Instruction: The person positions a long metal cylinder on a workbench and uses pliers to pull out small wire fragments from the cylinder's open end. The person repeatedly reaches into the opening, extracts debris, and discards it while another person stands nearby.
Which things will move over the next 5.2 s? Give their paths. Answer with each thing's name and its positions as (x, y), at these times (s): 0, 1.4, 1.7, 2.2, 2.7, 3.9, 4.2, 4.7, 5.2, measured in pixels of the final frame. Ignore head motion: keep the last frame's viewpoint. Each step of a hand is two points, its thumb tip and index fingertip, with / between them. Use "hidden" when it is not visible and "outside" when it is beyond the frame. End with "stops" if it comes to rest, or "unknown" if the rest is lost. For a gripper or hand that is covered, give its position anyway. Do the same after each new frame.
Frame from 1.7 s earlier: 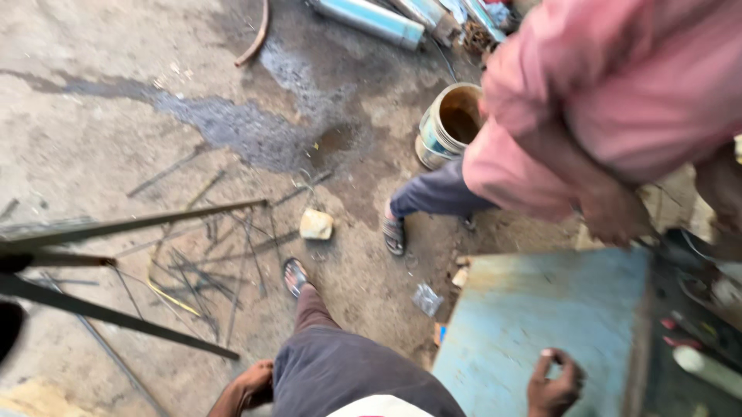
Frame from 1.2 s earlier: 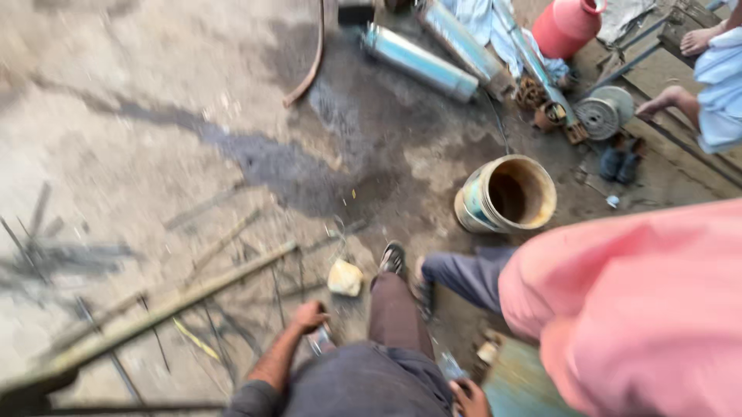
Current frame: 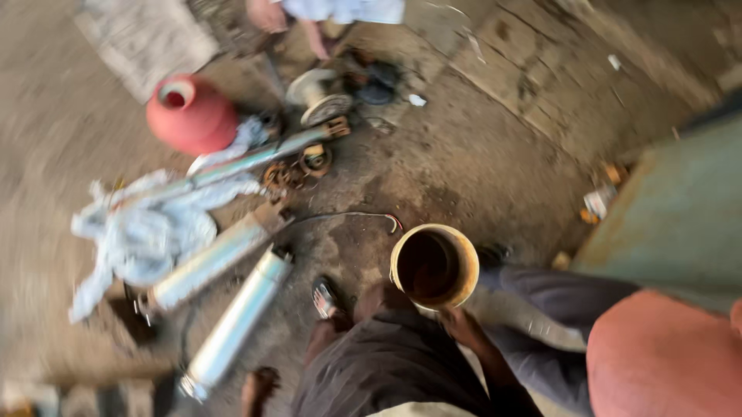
right hand: (431, 309)/(430, 307) (563, 129)/(558, 134) (585, 118)/(579, 121) (679, 181)/(668, 183) outside outside outside outside outside

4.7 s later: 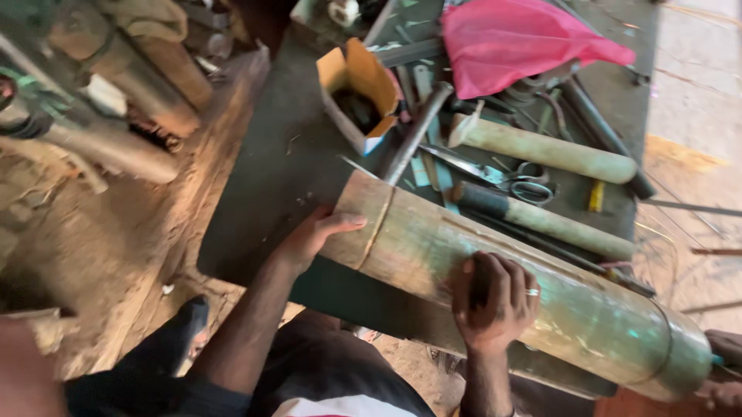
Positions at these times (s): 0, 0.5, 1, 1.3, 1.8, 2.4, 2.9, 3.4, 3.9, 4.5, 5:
long metal cylinder: (510, 287) (528, 286) (585, 369) (603, 389) (581, 379) (518, 323) (491, 284) (511, 293) (512, 322) (500, 324) (508, 332)
left hand: (356, 220)/(366, 217) (380, 232)/(391, 228) (267, 263)/(281, 254) (261, 273)/(269, 263) (255, 274)/(262, 265) (302, 211)/(321, 192) (374, 194)/(401, 198) (409, 197)/(418, 203) (368, 268)/(384, 264) (446, 242)/(430, 245) (611, 186)/(606, 228)
right hand: (472, 258)/(482, 252) (486, 256)/(503, 243) (535, 273)/(545, 261) (560, 285)/(566, 270) (556, 280)/(561, 266) (505, 278)/(517, 269) (345, 246)/(415, 274) (373, 257)/(434, 300) (362, 330)/(433, 365) (371, 352)/(426, 368) (371, 361)/(422, 375)

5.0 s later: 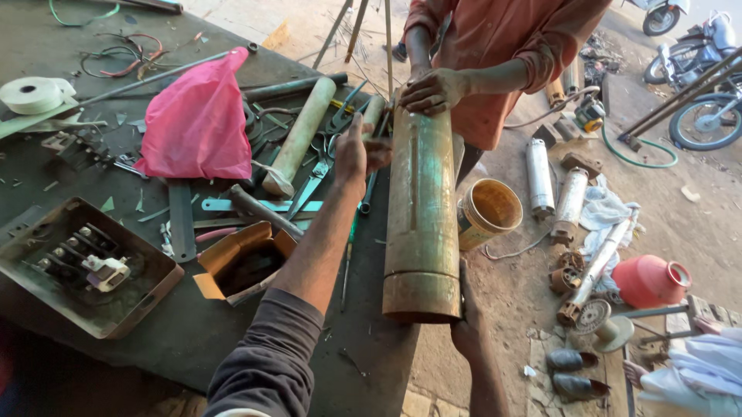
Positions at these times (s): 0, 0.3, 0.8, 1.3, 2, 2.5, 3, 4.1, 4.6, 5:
long metal rod tool and spanner: (374, 162) (374, 162) (374, 162) (374, 162) (374, 162) (389, 129) (385, 135) (320, 136) stops
left hand: (354, 116)/(374, 127) (361, 131)/(381, 138) (475, 265)/(465, 253) (462, 253)/(463, 254) (394, 160)/(388, 154) (387, 168)/(381, 150) (382, 165)/(373, 157) (384, 130)/(391, 116) (376, 137)/(387, 131) (369, 153)/(381, 141)
right hand: (453, 301)/(464, 262) (455, 304)/(464, 266) (454, 326)/(470, 288) (435, 315)/(463, 284) (432, 295)/(460, 270) (430, 303)/(460, 276) (430, 305)/(461, 277) (429, 315)/(460, 284) (429, 315)/(455, 285) (427, 312)/(448, 282)

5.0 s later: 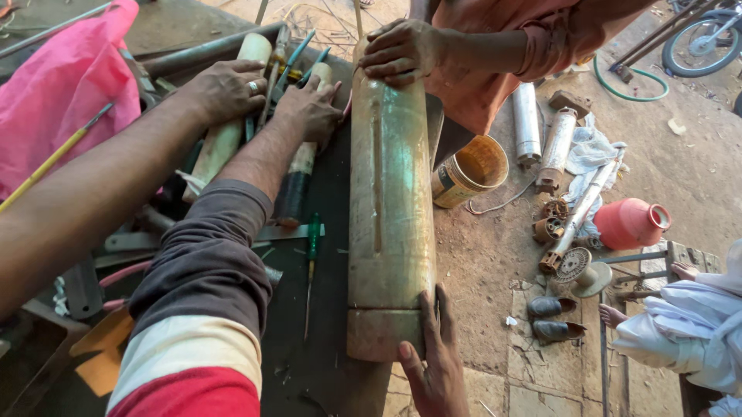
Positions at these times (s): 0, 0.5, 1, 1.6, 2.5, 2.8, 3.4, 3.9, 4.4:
long metal cylinder: (391, 203) (392, 205) (411, 232) (427, 256) (402, 232) (396, 227) (391, 263) (384, 267) (385, 273)
pliers with red and yellow handles: (343, 109) (326, 91) (403, 253) outside outside outside (405, 353) (393, 339) (392, 343)
left hand: (329, 130)/(343, 111) (333, 95)/(321, 82) (408, 252)/(398, 246) (437, 325)/(424, 311) (444, 297)/(444, 288) (442, 287)/(445, 279) (433, 275)/(438, 277) (431, 275)/(435, 276) (428, 280)/(430, 275)
right hand: (405, 340)/(428, 294) (401, 330)/(425, 285) (388, 341)/(452, 290) outside/(492, 395) outside outside (395, 361)/(405, 375) (386, 345)/(392, 352) (383, 353)/(391, 351)

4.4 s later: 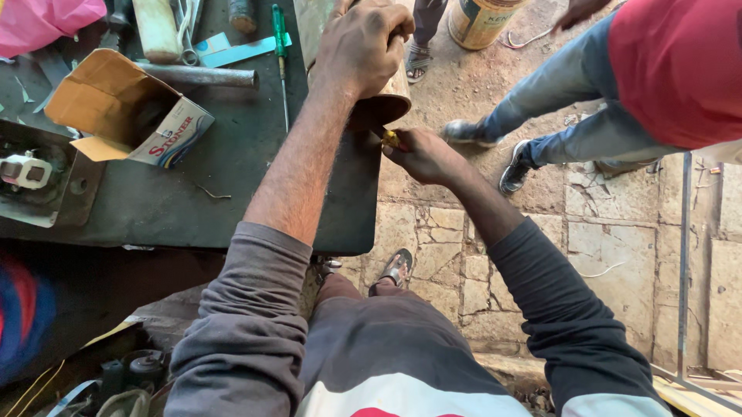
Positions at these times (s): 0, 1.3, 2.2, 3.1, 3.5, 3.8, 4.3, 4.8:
long metal cylinder: (342, 29) (343, 24) (347, 33) (345, 42) (352, 56) (354, 49) (349, 26) (345, 20)
pliers with red and yellow handles: (390, 138) (389, 136) (386, 140) (392, 139) (396, 161) (403, 147) (402, 133) (410, 132)
left hand: (399, 35)/(402, 29) (393, 38)/(404, 25) (404, 60)/(403, 55) (393, 58)/(397, 50) (391, 46)/(398, 42) (410, 48)/(412, 45) (414, 47)/(417, 44) (413, 56)/(413, 52)
right hand: (381, 147)/(393, 150) (379, 149)/(397, 146) (371, 154)/(394, 144) (377, 154)/(394, 131) (386, 177)/(399, 168) (399, 161)/(411, 165) (399, 131)/(392, 125) (401, 144)/(417, 128)

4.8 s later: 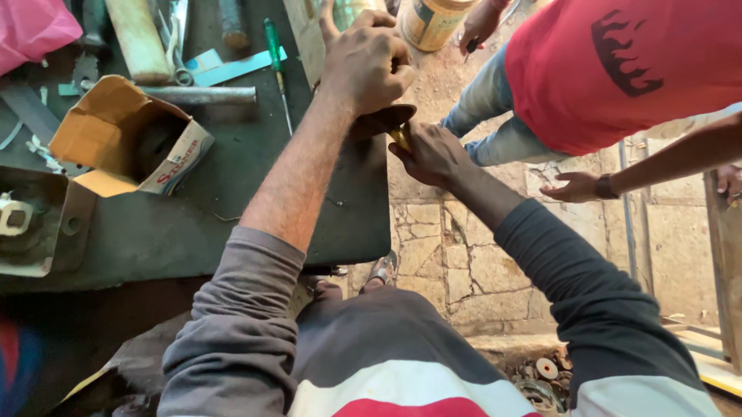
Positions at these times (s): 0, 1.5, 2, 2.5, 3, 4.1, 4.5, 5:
long metal cylinder: (342, 37) (340, 42) (341, 49) (349, 74) stops
pliers with red and yellow handles: (399, 137) (384, 148) (386, 147) (403, 189) (382, 154) (394, 183) (395, 171) (379, 154)
left hand: (404, 67)/(403, 64) (392, 65)/(396, 70) (386, 64)/(392, 69) (387, 60)/(399, 59) (383, 62)/(389, 63) (392, 73)/(400, 69) (377, 63)/(384, 68) (376, 67)/(386, 70)
right hand: (392, 149)/(405, 133) (381, 142)/(376, 144) (391, 158)/(396, 145) (394, 197)/(397, 183) (380, 151)/(376, 151) (386, 183)/(396, 178) (392, 196)/(395, 171) (379, 154)/(376, 151)

